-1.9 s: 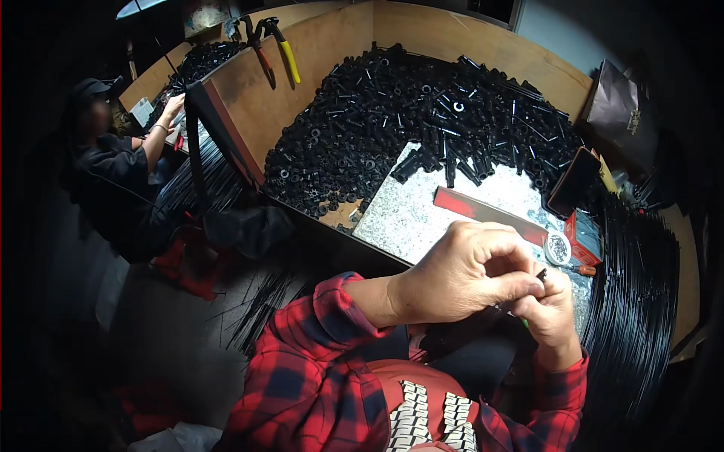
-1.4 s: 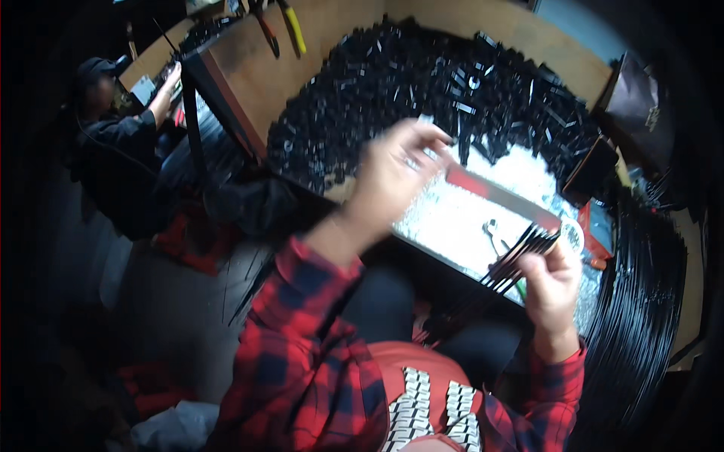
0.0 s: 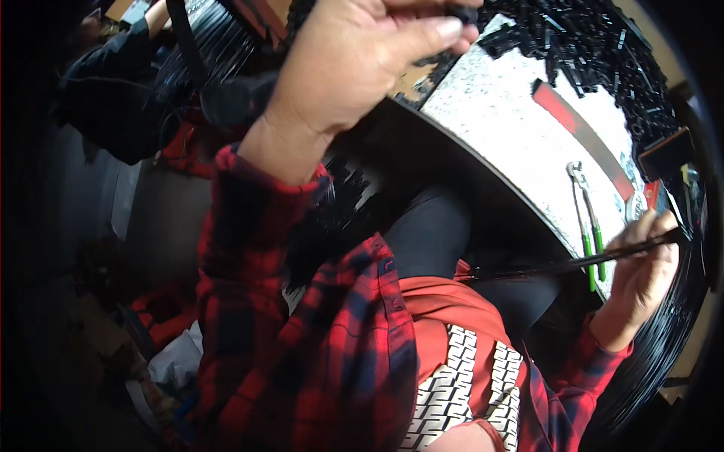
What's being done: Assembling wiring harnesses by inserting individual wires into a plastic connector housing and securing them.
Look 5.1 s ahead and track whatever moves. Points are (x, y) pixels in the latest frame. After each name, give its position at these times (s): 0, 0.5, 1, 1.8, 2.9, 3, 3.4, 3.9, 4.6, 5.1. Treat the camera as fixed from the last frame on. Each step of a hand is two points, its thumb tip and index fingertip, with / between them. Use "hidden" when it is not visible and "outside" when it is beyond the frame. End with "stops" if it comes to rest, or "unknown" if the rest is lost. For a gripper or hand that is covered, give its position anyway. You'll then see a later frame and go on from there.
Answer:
black plastic ring connector: (462, 16) (612, 134) (634, 156) (644, 192) (652, 210) (654, 210) (652, 208) (646, 222) (614, 148) (580, 164)
bundle of thin black rods: (577, 263) (585, 247) (588, 240) (609, 268) (604, 279) (602, 280) (603, 280) (599, 292) (592, 220) (569, 196)
left hand: (456, 21)/outside (603, 150)/(620, 122) (620, 182)/(641, 147) (631, 201)/(646, 181) (644, 216)/(661, 200) (652, 224)/(658, 198) (648, 211)/(660, 197) (643, 227)/(651, 206) (610, 173)/(629, 125) (576, 179)/(595, 151)
right hand: (659, 248)/(649, 233) (609, 211)/(610, 210) (607, 195)/(602, 186) (632, 214)/(609, 217) (612, 224)/(596, 219) (613, 220)/(595, 213) (619, 226)/(595, 219) (617, 245)/(592, 235) (593, 184)/(603, 189) (570, 198)/(568, 198)

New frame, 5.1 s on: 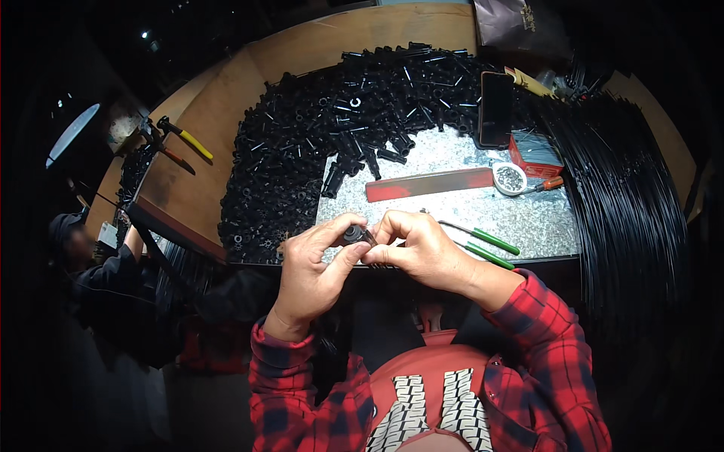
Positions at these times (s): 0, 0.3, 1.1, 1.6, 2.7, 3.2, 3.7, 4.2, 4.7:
green-handled pincers: (469, 240) (469, 240) (462, 234) (455, 215) (445, 287) (438, 295) (439, 298) (447, 294) (442, 289)
black plastic ring connector: (355, 234) (349, 245) (344, 251) (358, 263) (378, 287) (379, 293) (375, 287) (392, 288) (388, 278)
left hand: (360, 242)/(360, 219) (367, 236)/(356, 229) (364, 243)/(360, 246) (376, 252)/(366, 253) (411, 313)/(401, 277) (412, 323)/(406, 289) (403, 323)/(406, 285) (425, 323)/(416, 279) (425, 294)/(410, 265)
right hand: (369, 252)/(382, 249) (369, 256)/(382, 246) (465, 256)/(482, 246) (460, 253)/(483, 253) (482, 299)/(485, 282) (472, 306)/(474, 286) (473, 316)/(474, 293) (488, 306)/(457, 276) (456, 304)/(462, 294)

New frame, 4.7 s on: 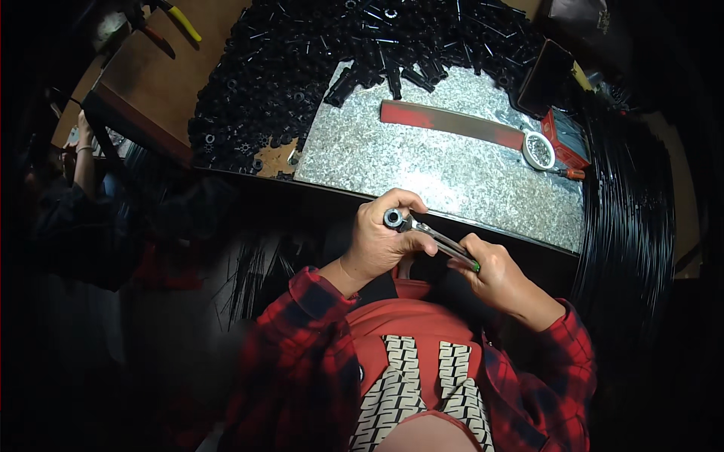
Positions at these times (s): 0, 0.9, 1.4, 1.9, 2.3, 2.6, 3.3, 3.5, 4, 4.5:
green-handled pincers: (448, 245) (518, 129) (521, 124) (530, 115) (517, 127) (514, 127) (538, 116) (541, 143) (477, 214) (475, 227)
black plastic ring connector: (394, 218) (380, 224) (385, 224) (386, 225) (388, 225) (390, 226) (400, 227) (404, 228) (412, 234) (415, 238)
left hand: (437, 250)/(421, 208) (428, 252)/(398, 186) stops
right hand: (455, 265)/(465, 256) (530, 147)/(535, 149) (535, 146)/(536, 144) (535, 139)/(536, 136) (534, 145)/(534, 140) (533, 149)/(535, 145) (541, 139)/(548, 140) (517, 160)/(513, 166) (442, 235)/(442, 229) (434, 247)/(433, 235)

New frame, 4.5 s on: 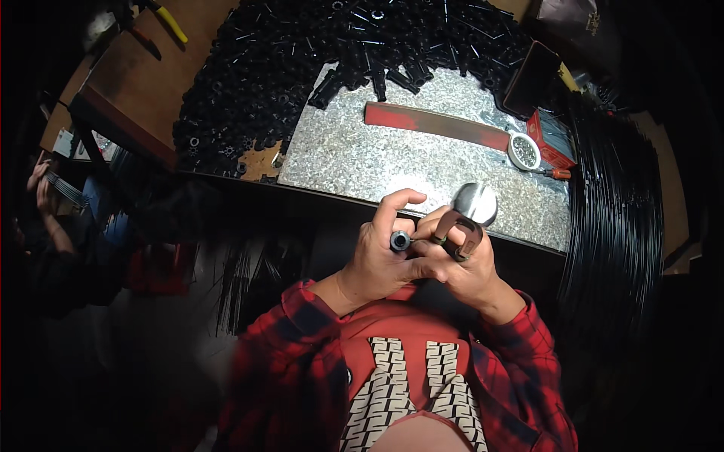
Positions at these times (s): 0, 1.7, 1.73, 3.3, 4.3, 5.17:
green-handled pincers: (460, 228) (454, 248) (453, 248) (439, 238) (432, 258) (491, 186)
black plastic ring connector: (399, 241) (397, 238) (397, 238) (370, 222) (362, 231) (300, 218)
left hand: (446, 275)/(418, 196) (446, 268)/(409, 193) (446, 269)/(409, 193) (424, 249)/(394, 195) (409, 252)/(397, 216) (59, 313)/(74, 256)
right hand: (419, 249)/(418, 237) (410, 257)/(419, 243) (411, 256)/(419, 242) (466, 248)/(453, 209) (465, 273)/(439, 237) (595, 209)/(597, 202)

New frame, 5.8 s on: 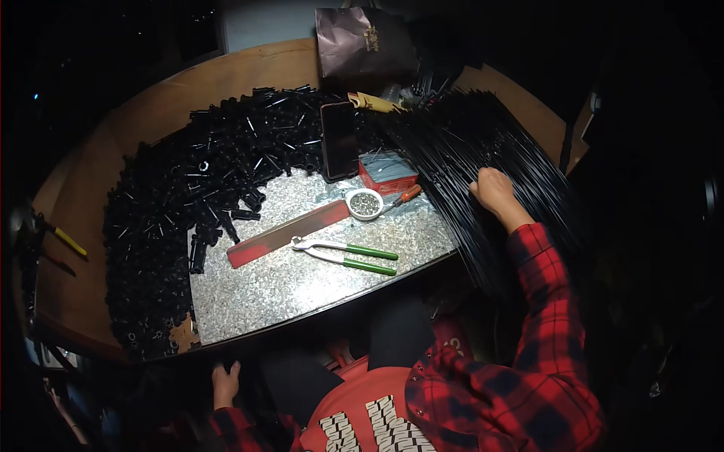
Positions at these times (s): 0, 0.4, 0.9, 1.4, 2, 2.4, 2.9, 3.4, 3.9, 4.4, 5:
black plastic ring connector: (227, 365) (240, 363) (245, 364) (263, 352) hidden hidden hidden hidden hidden hidden hidden
bundle of thin black rods: (481, 172) (492, 149) (509, 123) (512, 80) (328, 167) (292, 202) (266, 235) (212, 269) (198, 266) (209, 261) (204, 264)
left hand: (237, 364)/(222, 362) (251, 362)/(240, 358) (255, 367)/(241, 357) (273, 363)/(258, 343) (248, 298)/(231, 280) (189, 320)/(237, 315) (294, 298)/(205, 249) (221, 249)/(191, 227) (224, 249)/(192, 228) (255, 266)/(221, 235) (227, 254)/(215, 243)
right hand: (475, 185)/(482, 182) (492, 155)/(501, 157) (501, 133)/(512, 137) (499, 74)/(507, 92) (357, 153)/(370, 177) (318, 226)/(341, 217) (298, 278)/(297, 244) (305, 315)/(280, 275) (288, 292)/(287, 278) (253, 264)/(262, 262) (307, 98)/(309, 107)

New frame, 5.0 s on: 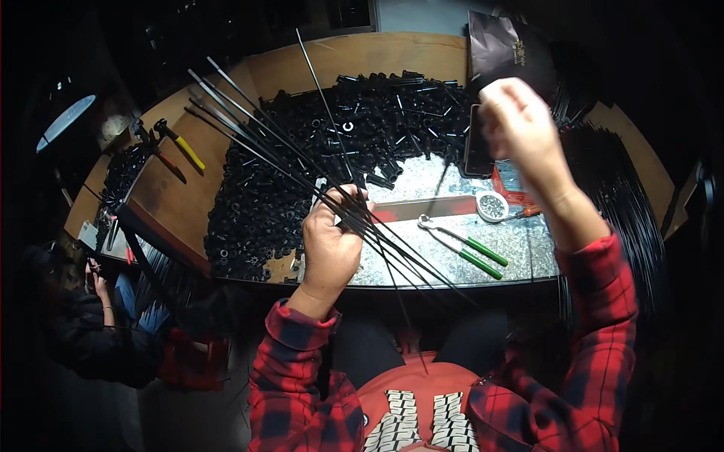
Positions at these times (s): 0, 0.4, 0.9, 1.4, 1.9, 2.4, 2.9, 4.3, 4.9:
green-handled pincers: (462, 245) (462, 245) (462, 245) (462, 245) (462, 245) (462, 245) (466, 242) (486, 236) (486, 236)
bundle of thin black rods: (345, 207) (359, 207) (383, 211) (394, 256) (396, 258) (408, 252) (412, 249) stops
left hand: (371, 205)/(363, 192) (368, 199)/(368, 176) (371, 180)/(376, 170) (401, 266)/(421, 251) (418, 308)/(417, 260) (423, 301)/(423, 255) stops
right hand: (484, 95)/(483, 103) (389, 259)/(391, 203) (447, 300)/(438, 285) (419, 319)/(425, 321) (419, 315)/(419, 313) (433, 323)/(433, 312) (475, 254)/(478, 236) (525, 180)/(525, 181) (458, 187)/(447, 181)

